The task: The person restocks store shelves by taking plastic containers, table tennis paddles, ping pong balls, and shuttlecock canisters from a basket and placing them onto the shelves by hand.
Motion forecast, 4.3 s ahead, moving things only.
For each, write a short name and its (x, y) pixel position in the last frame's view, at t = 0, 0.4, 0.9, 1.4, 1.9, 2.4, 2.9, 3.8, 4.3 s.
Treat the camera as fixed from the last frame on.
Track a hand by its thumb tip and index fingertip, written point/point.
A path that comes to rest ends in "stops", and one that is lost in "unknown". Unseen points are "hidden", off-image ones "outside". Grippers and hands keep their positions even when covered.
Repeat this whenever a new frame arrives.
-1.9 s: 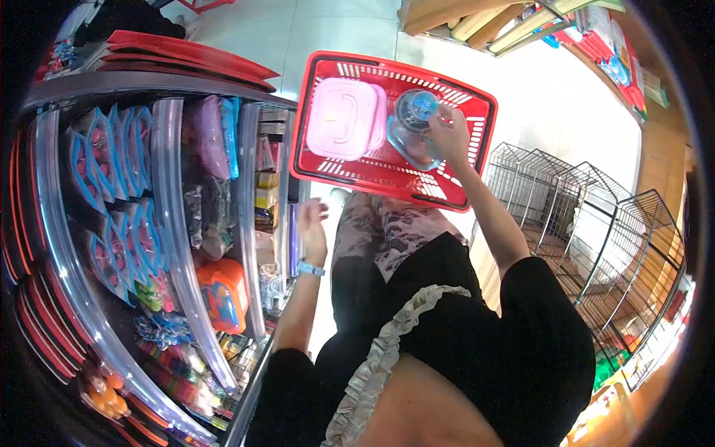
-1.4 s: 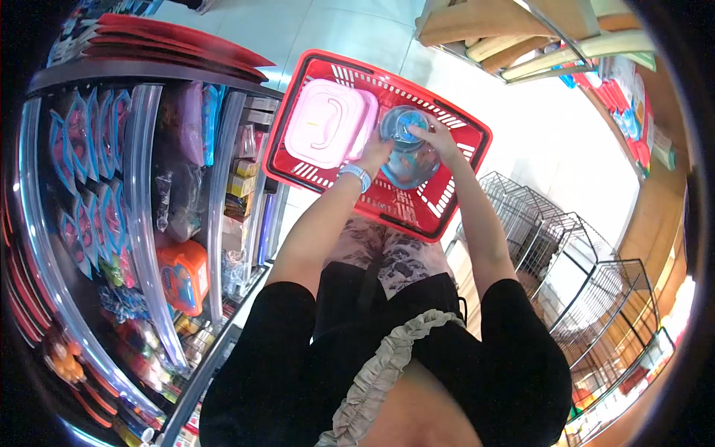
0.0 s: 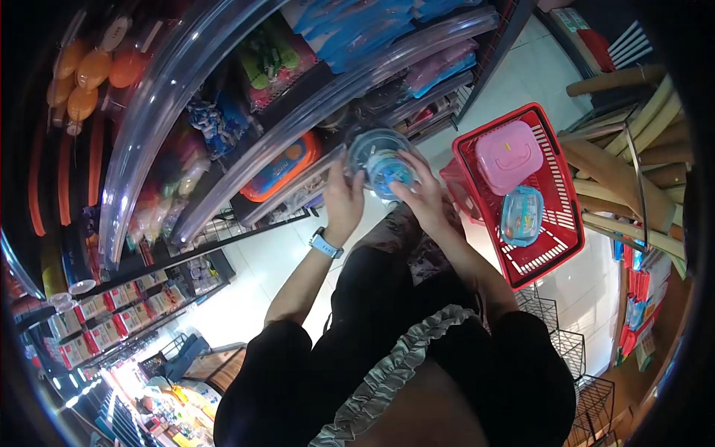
round clear jar with blue lid: (383, 164) (337, 136) (335, 126) (333, 118) stops
blue lidded plastic box: (521, 216) (521, 216) (521, 216) (521, 216) (521, 216) (523, 213) (516, 214) (518, 213) (372, 203)
left hand: (359, 171)/(344, 150) (311, 139)/(302, 125) (305, 124)/(299, 118) (291, 136)/(287, 114) (333, 153)/(326, 132) (499, 208)/(503, 203) (507, 209)/(503, 205) (490, 223)/(489, 198) (338, 270)/(309, 218)
right hand: (392, 186)/(403, 152) (336, 141)/(350, 116) (323, 103)/(331, 93) (333, 113)/(329, 102) (427, 173)/(427, 168) (529, 221)/(537, 222) (530, 217)/(533, 220) (527, 247)/(553, 238) (420, 197)/(416, 182)

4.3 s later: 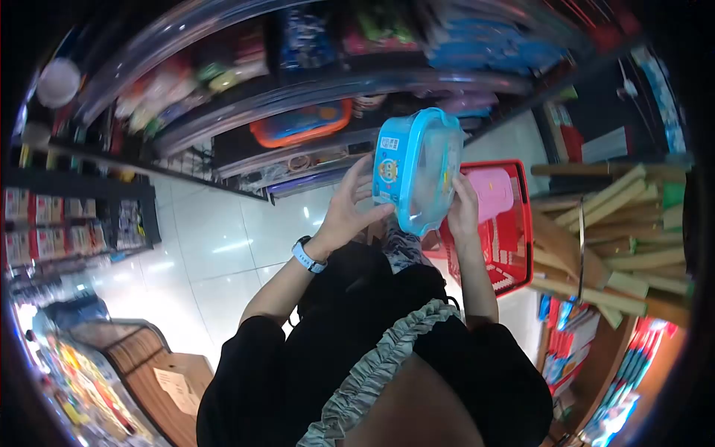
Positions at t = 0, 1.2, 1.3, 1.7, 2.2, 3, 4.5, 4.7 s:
blue lidded plastic box: (419, 170) (302, 119) (303, 118) (308, 111) (301, 123) stops
plastic box with pink lid: (488, 192) (488, 192) (488, 192) (488, 192) (488, 192) (488, 192) (505, 191) (502, 182)
left hand: (391, 211)/(369, 157) (298, 119)/(304, 122) (299, 118)/(307, 122) (284, 114)/(290, 114) (267, 115)/(260, 108) (316, 147)/(310, 137) (480, 189)/(477, 174) (477, 181)/(474, 163)
right hand: (455, 179)/(450, 169) (341, 107)/(345, 96) (346, 103)/(346, 95) (334, 99)/(333, 95) (335, 97)/(332, 96) (403, 151)/(398, 149) (523, 218)/(539, 213) (520, 214)/(537, 207)

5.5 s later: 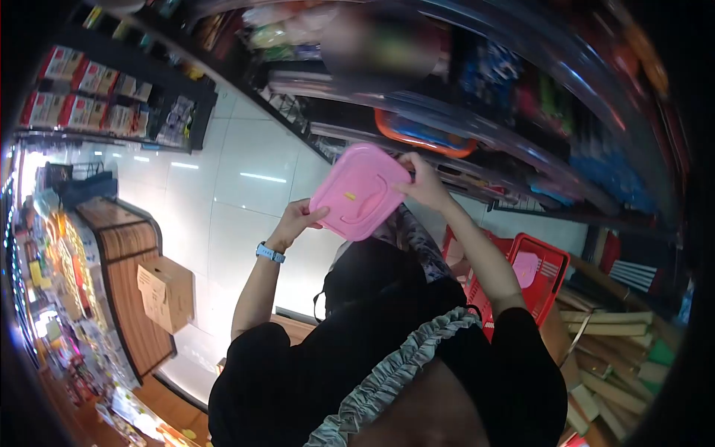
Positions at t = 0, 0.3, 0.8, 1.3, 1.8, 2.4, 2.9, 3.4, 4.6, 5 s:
plastic box with pink lid: (359, 191) (337, 168) (331, 127) (336, 123) (338, 113) (330, 107) stops
plastic box with pink lid: (525, 268) (525, 268) (525, 268) (525, 268) (525, 268) (525, 268) (525, 268) (514, 265) (528, 254) (411, 188)
left hand: (327, 209)/(328, 209) (317, 201)/(326, 202) (338, 152)/(345, 150) (343, 142)/(351, 140) (360, 119)/(368, 120) (370, 126)/(377, 123) (413, 189)/(417, 192) (527, 262)/(526, 263) (514, 247)/(519, 229) (364, 197)/(369, 181)
right hand: (395, 184)/(399, 162) (343, 141)/(344, 116) (347, 114)/(358, 91) (372, 111)/(382, 104) (363, 113)/(370, 99) (367, 133)/(362, 122) (484, 241)/(491, 233) (504, 277)/(499, 285) (531, 285)/(524, 266) (446, 221)/(434, 204)

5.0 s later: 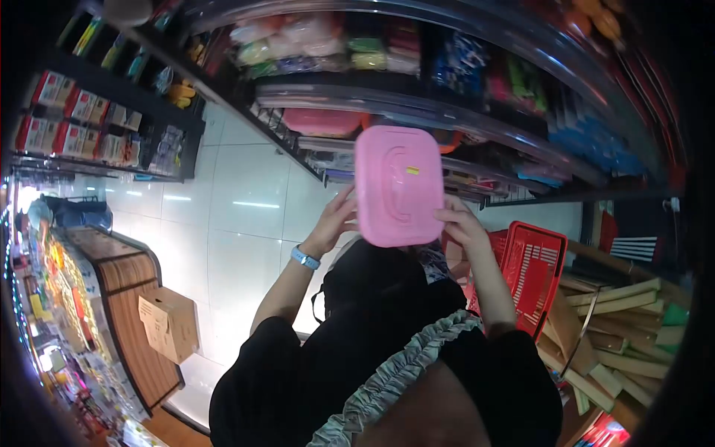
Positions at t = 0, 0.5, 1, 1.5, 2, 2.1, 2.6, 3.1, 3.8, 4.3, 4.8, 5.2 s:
plastic box with pink lid: (399, 186) (314, 148) (308, 123) (308, 121) (312, 124) (311, 125) (316, 118) (329, 117) stops
left hand: (354, 198)/(358, 185) (270, 175)/(281, 165) (287, 143)/(285, 133) (293, 128)/(293, 124) (285, 130)/(286, 126) (282, 131)/(285, 126) (289, 118)/(287, 110) (294, 106)/(294, 104) (320, 130)/(321, 130) (333, 148)/(334, 146) (354, 224)/(355, 226) (402, 215)/(401, 213)
right hand: (436, 212)/(423, 198) (326, 172)/(320, 168) (299, 142)/(297, 141) (348, 123)/(349, 123) (347, 121)/(349, 120) (350, 122)/(352, 121) (352, 115)/(352, 119) (357, 106)/(350, 112) (372, 134)/(372, 133) (422, 188)/(419, 188) (490, 266)/(488, 267) (497, 262)/(496, 263)

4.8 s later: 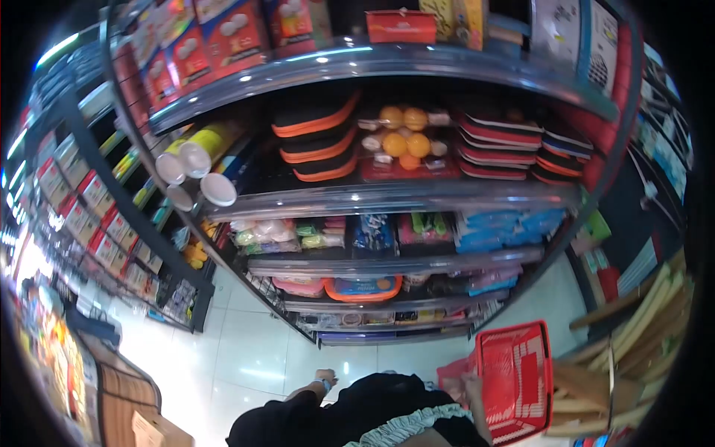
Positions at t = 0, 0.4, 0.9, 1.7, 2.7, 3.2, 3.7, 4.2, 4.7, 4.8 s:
stack of blue-and-black paddle cases: (562, 154) (562, 154) (562, 154) (562, 154) (578, 161) (577, 226) (530, 352) (503, 380) (486, 388) (483, 392)
left hand: (333, 367)/(335, 369) (368, 353)/(369, 352) (351, 385)/(352, 384) (522, 238)/(523, 230) (573, 189)/(560, 198) (576, 236)/(572, 225) (541, 348)/(540, 342) (496, 382)/(493, 385) (448, 375)/(447, 376) (440, 370)/(441, 371)
right hand: (463, 376)/(461, 378) (472, 372)/(472, 373) (484, 377)/(482, 378) (575, 180)/(583, 150) (600, 200)/(604, 172) (606, 285)/(618, 258) (551, 378)/(541, 376) (527, 382)/(520, 385) (502, 386)/(502, 386) (503, 395)/(507, 394)

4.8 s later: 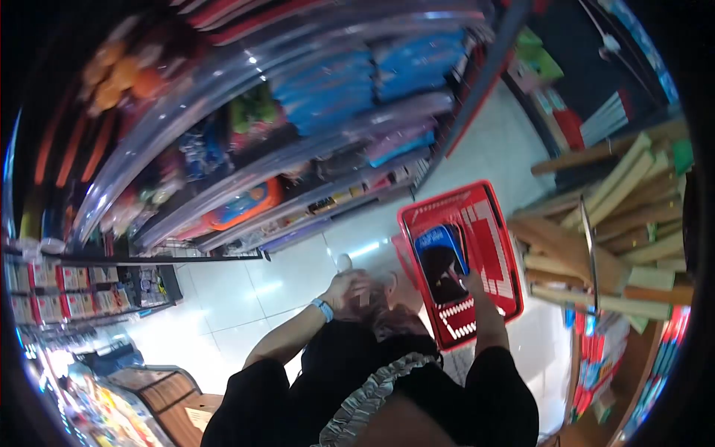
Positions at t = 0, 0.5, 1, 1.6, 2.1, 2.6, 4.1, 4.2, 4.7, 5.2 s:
red paddle case with orange balls: outside outside outside outside (456, 167) (465, 268) (441, 284) stops
red paddle case with yellow label: outside outside outside outside outside hidden outside outside (441, 142) (449, 265)
left hand: (360, 272)/(364, 270) (286, 198)/(293, 185) (152, 60)/(171, 26) (137, 12)/outside (413, 224)/(432, 180) (444, 264)/(443, 264) (174, 60)/(185, 32) (168, 57)/(199, 31) (374, 118)/(391, 109) (429, 250)/(429, 251)
right hand: (460, 275)/(465, 271) (443, 117)/(437, 109) outside outside (535, 244)/(522, 207) (476, 300)/(471, 292) outside outside (537, 216)/(529, 176) (483, 291)/(479, 284)

